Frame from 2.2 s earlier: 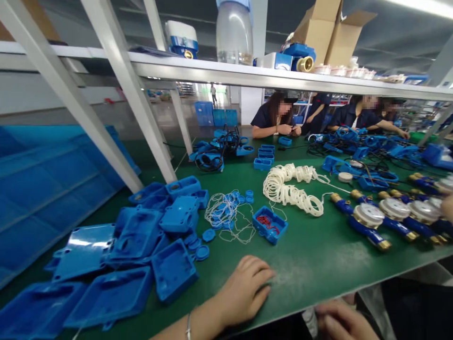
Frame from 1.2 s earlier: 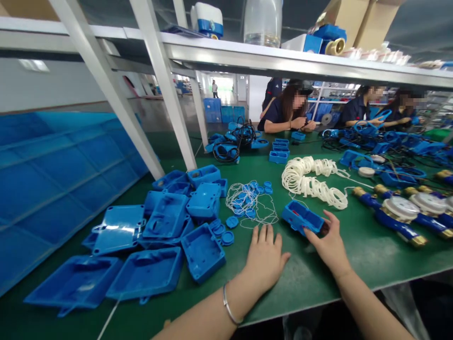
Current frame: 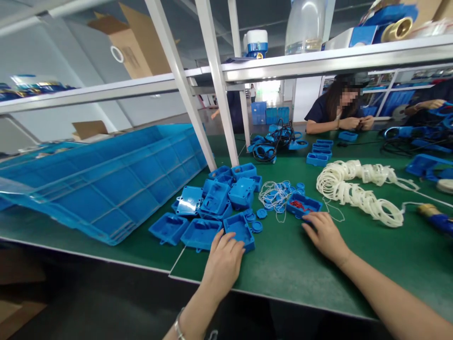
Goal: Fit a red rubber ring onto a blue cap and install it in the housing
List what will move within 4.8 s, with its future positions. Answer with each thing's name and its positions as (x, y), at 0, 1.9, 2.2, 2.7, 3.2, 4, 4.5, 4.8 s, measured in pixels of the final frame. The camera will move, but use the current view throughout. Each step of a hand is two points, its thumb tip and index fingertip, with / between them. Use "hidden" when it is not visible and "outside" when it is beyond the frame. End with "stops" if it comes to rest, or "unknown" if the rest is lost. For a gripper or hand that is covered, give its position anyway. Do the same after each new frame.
blue rectangular housing: (239, 232) (296, 235) stops
round blue cap: (257, 227) (279, 229) (286, 213) (283, 216) (282, 209) (289, 213) stops
left hand: (245, 250)/(249, 246) (282, 237)/(282, 222) (289, 222)/(288, 210) (290, 221)/(287, 213) (280, 204)/(283, 200) (287, 211)/(291, 204) stops

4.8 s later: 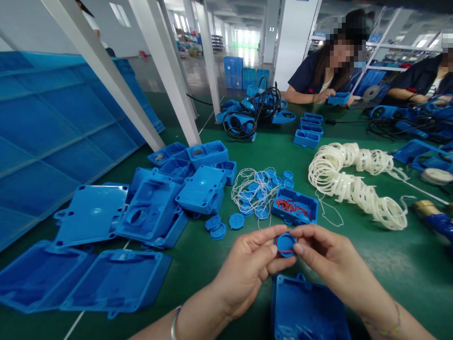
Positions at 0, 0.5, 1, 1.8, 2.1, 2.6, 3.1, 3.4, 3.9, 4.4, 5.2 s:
blue rectangular housing: (309, 310) (309, 310) (309, 310) (309, 310) (309, 310) (309, 310) (317, 301) (308, 297) (293, 295) (288, 298) outside
round blue cap: (285, 244) (282, 241) (284, 242) (283, 247) (288, 247) (293, 245) (396, 310) (342, 312) (323, 307) (321, 308) (321, 312)
red rubber ring: (286, 251) (282, 250) (286, 245) (288, 247) (295, 246) (300, 244) (404, 313) (345, 314) hidden hidden hidden
left hand: (284, 246)/(286, 232) (284, 251)/(284, 229) (290, 251)/(282, 223) (297, 267)/(281, 232) (296, 270)/(285, 233) (305, 264)/(285, 231) (306, 337)/(319, 286) (305, 331)/(295, 275) (292, 327)/(278, 283) (291, 334)/(273, 293) (280, 300)/(269, 263)
right hand: (294, 247)/(287, 238) (292, 250)/(284, 234) (295, 246)/(289, 235) (295, 255)/(286, 243) (298, 261)/(290, 227) (299, 263)/(290, 223) (396, 321)/(397, 286) (339, 337)/(358, 304) (326, 319)/(330, 304) (326, 320)/(326, 307) (326, 337)/(317, 309)

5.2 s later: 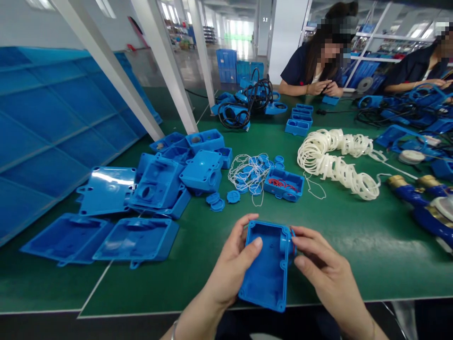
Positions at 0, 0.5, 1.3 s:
left hand: (262, 238)/(256, 219) (256, 231)/(256, 220) (257, 247)/(256, 228)

